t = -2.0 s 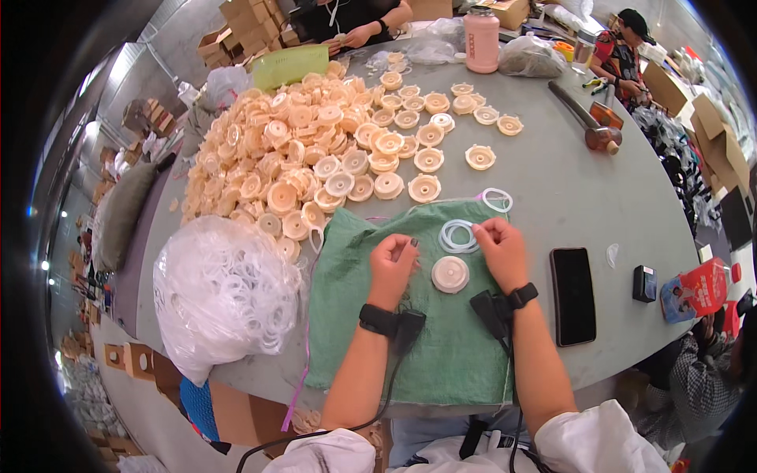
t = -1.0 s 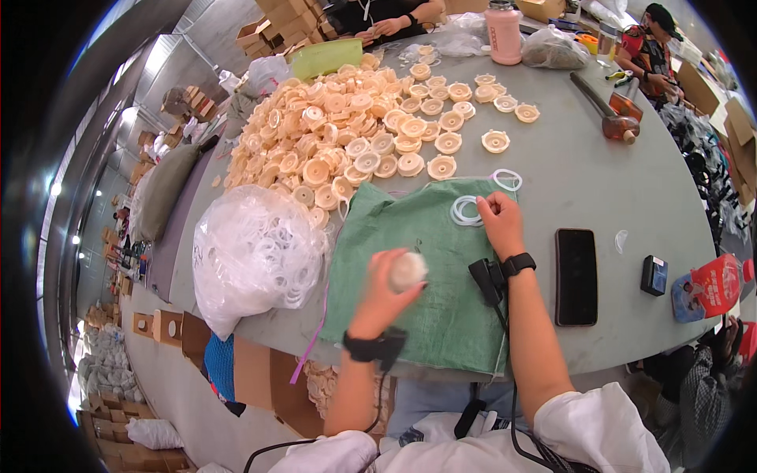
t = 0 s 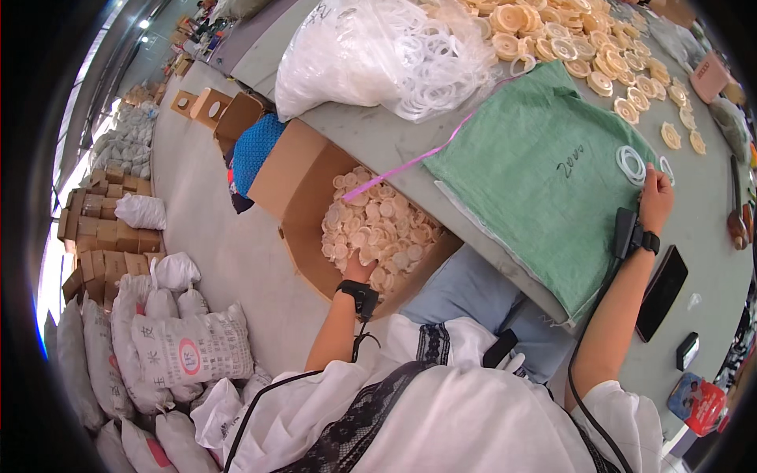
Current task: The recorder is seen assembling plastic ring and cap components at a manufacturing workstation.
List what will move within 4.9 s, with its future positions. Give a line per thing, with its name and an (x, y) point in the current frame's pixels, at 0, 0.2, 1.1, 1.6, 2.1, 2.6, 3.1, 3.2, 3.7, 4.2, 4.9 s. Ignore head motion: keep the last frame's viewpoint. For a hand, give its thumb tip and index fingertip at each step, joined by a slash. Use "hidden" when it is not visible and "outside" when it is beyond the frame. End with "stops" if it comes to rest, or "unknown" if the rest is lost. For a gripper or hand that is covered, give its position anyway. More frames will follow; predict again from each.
cream plastic cap: hidden hidden hidden hidden hidden (659, 69) (675, 47) (677, 59) (583, 152) (554, 187) (563, 193)
cream plastic cap: hidden hidden hidden hidden hidden hidden hidden hidden (563, 144) (529, 184) (531, 178)
left hand: (371, 261)/(356, 250) (368, 260)/(367, 260) (654, 84)/(654, 59) (664, 76)/(662, 53) (648, 69)/(647, 58) (658, 76)/(657, 59) (665, 52)/(672, 41) (665, 56)/(674, 47) (545, 151)/(576, 120) (515, 195)/(545, 168) (527, 194)/(537, 161)
right hand: (649, 165)/(643, 176) (643, 168)/(640, 180) (625, 167)/(620, 181) (614, 161)/(612, 179) (608, 149)/(605, 165) (605, 147)/(602, 162) (607, 142)/(605, 157) (608, 145)/(606, 158) (612, 143)/(610, 155) (610, 145)/(609, 155) (624, 157)/(621, 167)

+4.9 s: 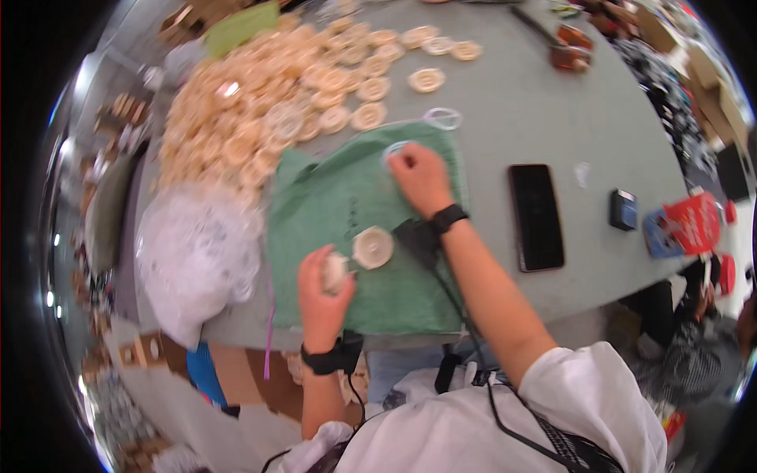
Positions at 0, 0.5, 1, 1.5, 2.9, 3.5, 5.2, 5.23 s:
cream plastic cap: (373, 247) (370, 250) (379, 264) (388, 236) stops
cream plastic cap: (335, 272) hidden hidden hidden (360, 256) stops
translucent white ring: (397, 153) (397, 153) (397, 153) (397, 153) (396, 150) (400, 156) (393, 217) (392, 217)
left hand: (347, 280)/(331, 251) (375, 277)/(366, 242) (382, 263)/(370, 255) (371, 268)/(348, 231) (277, 206)/(285, 188) (282, 203)/(292, 187) (377, 221)/(372, 217) (373, 221)/(369, 218)
right hand: (392, 159)/(401, 166) (387, 160)/(401, 170) (386, 157)/(399, 164) (410, 163)/(419, 147) (399, 146)/(402, 144) (402, 143)/(406, 142) (414, 211)/(414, 205) (409, 210)/(410, 205)

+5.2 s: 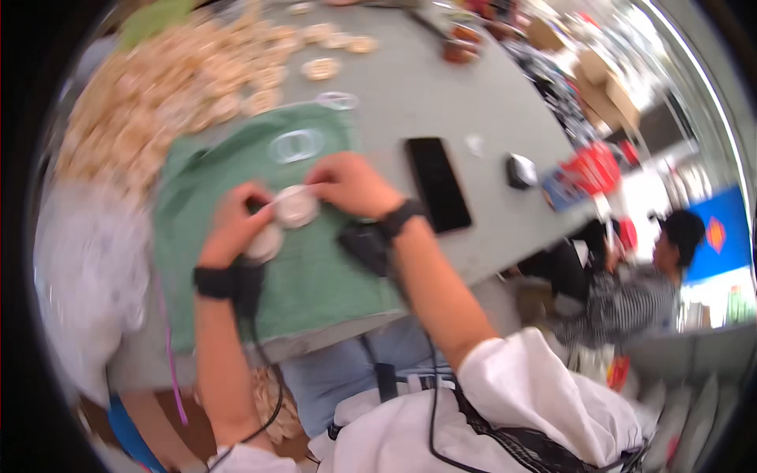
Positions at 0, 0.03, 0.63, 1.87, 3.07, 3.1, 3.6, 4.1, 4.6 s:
translucent white ring: (293, 201) (292, 201) (285, 197) (308, 211) stops
translucent white ring: (290, 148) (290, 148) (290, 148) (290, 148) (249, 231) (249, 231) (263, 237) (264, 233) (262, 231)
left hand: (276, 206)/(270, 203) (272, 206)/(267, 204) (256, 201)/(259, 195) (260, 178)/(260, 176) (249, 245)/(239, 228) (250, 248)/(240, 232) (249, 252)/(246, 237) (245, 244)/(243, 236) (236, 233)/(237, 234)
right hand: (317, 190)/(316, 185) (312, 190)/(312, 185) (306, 181)/(306, 174) (324, 166)/(325, 156) (287, 231)/(281, 225) (286, 231)/(281, 226) (283, 233)/(274, 214) (281, 219)/(281, 213) (275, 209)/(274, 206)

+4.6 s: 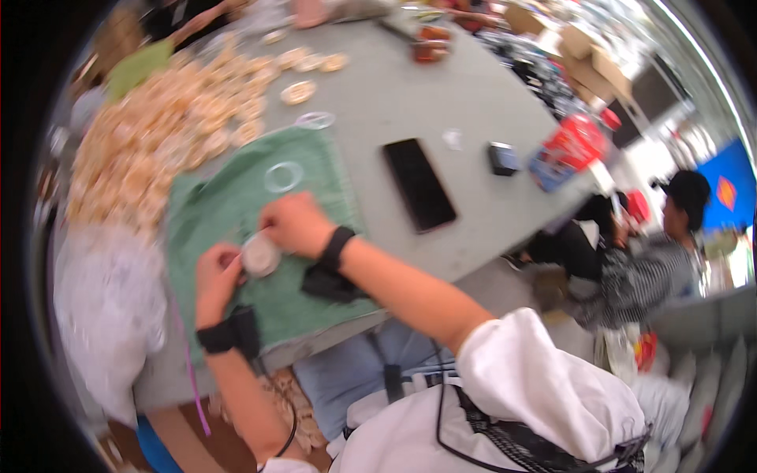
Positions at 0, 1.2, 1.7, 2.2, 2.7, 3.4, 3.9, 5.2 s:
cream plastic cap: (286, 235) (286, 235) (286, 235) (286, 235) (294, 237) (267, 257) (277, 252) hidden
cream plastic cap: (260, 254) (253, 259) (240, 249) (266, 233) (294, 227) (272, 246) (275, 241) hidden
translucent white ring: (260, 252) (250, 258) (245, 244) (271, 229) (296, 224) (272, 244) (275, 239) hidden
left hand: (239, 257)/(240, 258) (250, 281)/(239, 247) (249, 263)/(230, 236) (277, 257)/(256, 221) (302, 245)/(284, 212) (281, 267)/(260, 233) (288, 262)/(265, 228) (259, 428)/(254, 424)
right hand: (269, 231)/(268, 229) (258, 234)/(259, 231) (294, 197)/(294, 178) (299, 186)/(301, 179) (297, 185)/(298, 179) (294, 187)/(295, 182) (294, 187)/(295, 181) (308, 166)/(308, 155)

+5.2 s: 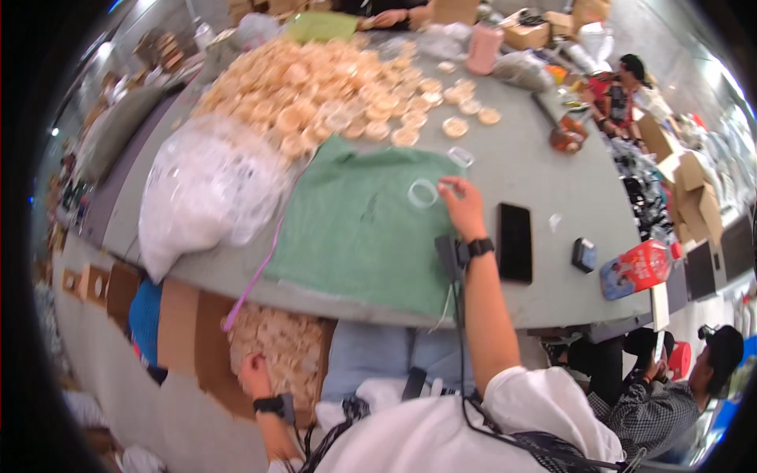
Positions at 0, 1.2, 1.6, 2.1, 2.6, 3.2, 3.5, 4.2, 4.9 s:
cream plastic cap: (446, 66) (446, 66) (453, 69) (461, 72) (469, 75) (377, 186) (375, 192) stops
cream plastic cap: hidden hidden hidden hidden hidden (384, 190) (403, 202) stops
cream plastic cap: (465, 86) (465, 86) (465, 86) (465, 86) (465, 86) (465, 86) (465, 86) (466, 102) (450, 87)
left hand: (264, 356)/(262, 352) (336, 283)/(325, 264) (338, 290)/(327, 278) (336, 296)/(329, 272) (335, 281)/(328, 267) (331, 284)/(324, 262) (328, 277)/(322, 256) (331, 274)/(325, 254) (333, 272)/(325, 253)
right hand: (446, 190)/(449, 182) (479, 79)/(483, 75) (468, 71)/(467, 60) (462, 72)/(461, 64) (473, 77)/(471, 69) (403, 214)/(378, 199) (391, 194)/(379, 173) (466, 104)/(473, 91) (445, 99)/(450, 83)

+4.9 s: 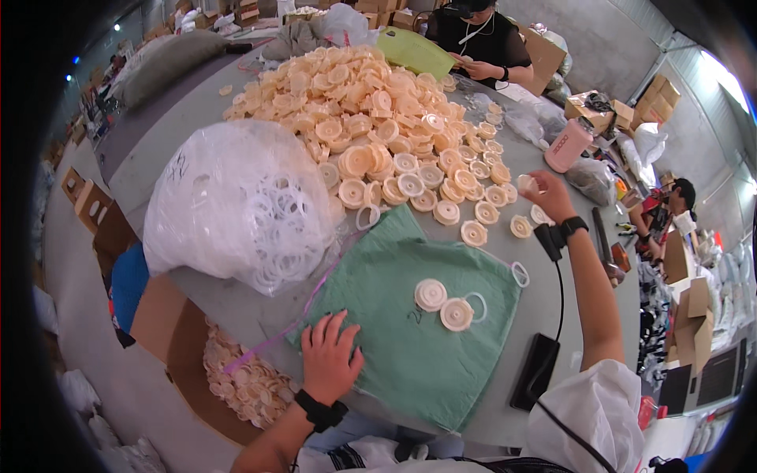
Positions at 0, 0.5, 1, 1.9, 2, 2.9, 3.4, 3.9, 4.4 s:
translucent white ring: (473, 307) (473, 307) (473, 307) (469, 292) (471, 292) (456, 310) (438, 308) (441, 302) (438, 301)
cream plastic cap: (457, 313) (457, 313) (457, 307) (440, 310) stops
cream plastic cap: (528, 184) (422, 355) stops
right hand: (520, 197)/(528, 179) (426, 375)/(418, 344) (463, 311)/(476, 295) (465, 306)/(474, 295) (466, 304)/(476, 293) (464, 307)/(466, 301) (451, 311)/(451, 301) (456, 305)/(459, 291) (456, 301)/(458, 290)

